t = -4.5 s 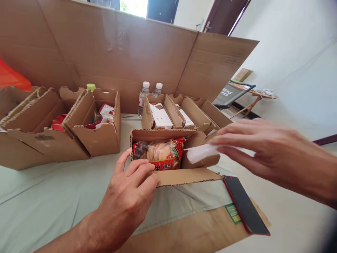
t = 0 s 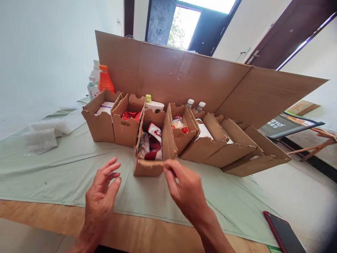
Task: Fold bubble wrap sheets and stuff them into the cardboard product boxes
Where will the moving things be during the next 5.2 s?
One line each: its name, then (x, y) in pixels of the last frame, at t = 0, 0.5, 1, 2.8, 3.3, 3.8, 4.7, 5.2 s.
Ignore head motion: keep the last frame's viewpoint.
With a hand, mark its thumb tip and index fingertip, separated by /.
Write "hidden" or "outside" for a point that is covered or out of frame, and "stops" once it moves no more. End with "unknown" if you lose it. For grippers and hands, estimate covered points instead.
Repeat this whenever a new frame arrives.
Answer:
cardboard box with maroon and white pouch: (154, 144) (186, 203) (195, 163) (203, 161) stops
bubble wrap sheet: (41, 141) (41, 141) (41, 141) (75, 169) (132, 225) (146, 207) (155, 202) (146, 205)
left hand: (120, 175)/(120, 166) (133, 202)/(128, 175) (162, 187)/(156, 161) (55, 160)/(61, 167) (127, 211)/(122, 216) (122, 189)/(122, 184) (124, 200)/(130, 199) (119, 188)/(119, 189)
right hand: (168, 168)/(164, 169) (229, 248)/(235, 214) (207, 185)/(206, 180) unknown

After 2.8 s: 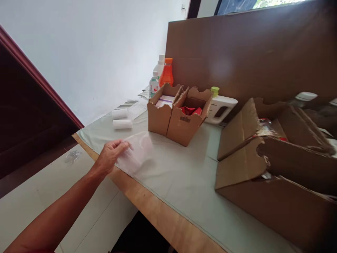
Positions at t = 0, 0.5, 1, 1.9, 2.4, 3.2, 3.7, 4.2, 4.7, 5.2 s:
bubble wrap sheet: (135, 153) (180, 231) (196, 221) (206, 221) (194, 218) (183, 201) (187, 196) (188, 193) (190, 196) (186, 197)
left hand: (128, 142)/(129, 149) (185, 217)/(174, 217) (173, 188)/(172, 183) (172, 199)/(178, 201) (168, 185)/(167, 186) (183, 224)/(193, 211) (171, 215)/(181, 210) (175, 202)/(178, 185) (177, 220)/(188, 217) (179, 205)/(184, 194)

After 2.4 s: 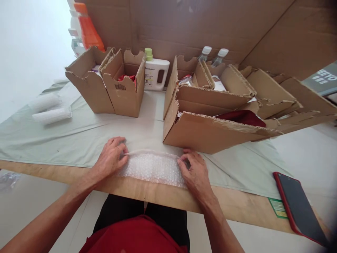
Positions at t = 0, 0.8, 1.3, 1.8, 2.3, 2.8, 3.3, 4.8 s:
cardboard box with maroon and white pouch: (216, 123) (216, 123) (216, 123) (216, 123) (216, 123) (216, 123) (216, 123) (218, 132)
bubble wrap sheet: (153, 167) (140, 160) (144, 155) (145, 152) (145, 153) (143, 156) (141, 159) (235, 130)
left hand: (125, 154)/(125, 155) (136, 176)/(143, 162) (128, 175)/(136, 167) (133, 164)/(135, 150) (132, 175)/(140, 169) (134, 164)/(137, 154) (132, 161)/(136, 155) (178, 135)/(194, 135)
right hand: (180, 158)/(179, 161) (153, 188)/(148, 180) (160, 182)/(163, 160) (161, 175)/(154, 168) (155, 170)/(145, 169) (153, 170)/(145, 165) (150, 170)/(143, 164) (259, 125)/(251, 126)

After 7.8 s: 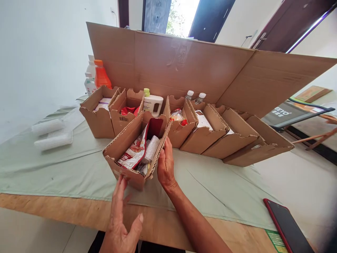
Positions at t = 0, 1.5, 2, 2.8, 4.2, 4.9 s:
cardboard box with maroon and white pouch: (138, 150) (153, 119) stops
barcoded cardboard box with red packets: (127, 109) (127, 109) (116, 133) (171, 168) (199, 151) (199, 151)
bubble wrap sheet: (54, 141) (54, 141) (54, 141) (54, 141) (130, 177) (147, 185)
left hand: (136, 207)/(122, 179) (111, 179)/(115, 168) (93, 178)/(87, 165) (137, 184)/(133, 165) (131, 213)/(133, 187) (108, 179)/(108, 170)
right hand: (161, 149)/(162, 134) (138, 131)/(137, 117) (124, 144)/(120, 148) (186, 195)/(193, 175) (209, 204)/(206, 200) (190, 206)/(187, 197)

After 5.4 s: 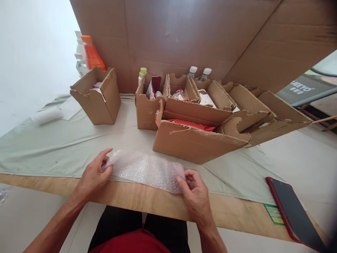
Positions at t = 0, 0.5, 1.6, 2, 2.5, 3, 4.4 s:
bubble wrap sheet: (145, 171) (150, 176) (152, 178) (137, 185) (128, 171) (127, 156) (123, 165)
left hand: (109, 164)/(111, 150) (106, 166)/(101, 149) (107, 169)/(107, 170) (120, 135)/(121, 120) (109, 200)/(118, 177) (116, 172)/(115, 155) (117, 182)/(119, 169)
right hand: (179, 174)/(181, 174) (194, 178)/(202, 167) (189, 178)/(190, 179) (151, 215)/(149, 188) (146, 182)/(139, 176) (142, 182)/(132, 175) (134, 180)/(127, 174)

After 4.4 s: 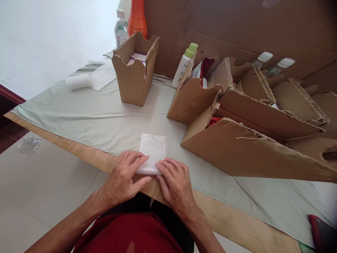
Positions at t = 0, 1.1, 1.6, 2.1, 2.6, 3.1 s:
barcoded cardboard box with red packets: (258, 141) (258, 141) (258, 141) (252, 160) (255, 151) (248, 146)
bubble wrap sheet: (152, 155) (169, 181) (267, 231) (283, 130) (212, 129) (217, 129)
left hand: (145, 171)/(149, 158) (161, 185)/(170, 173) (227, 152)/(267, 121) (215, 145)/(230, 151) (213, 143)/(230, 147) (191, 146)/(189, 118)
right hand: (161, 174)/(155, 166) (174, 196)/(176, 169) (300, 240)/(293, 224) (324, 126)/(307, 126) (211, 128)/(210, 133) (307, 197)/(322, 183)

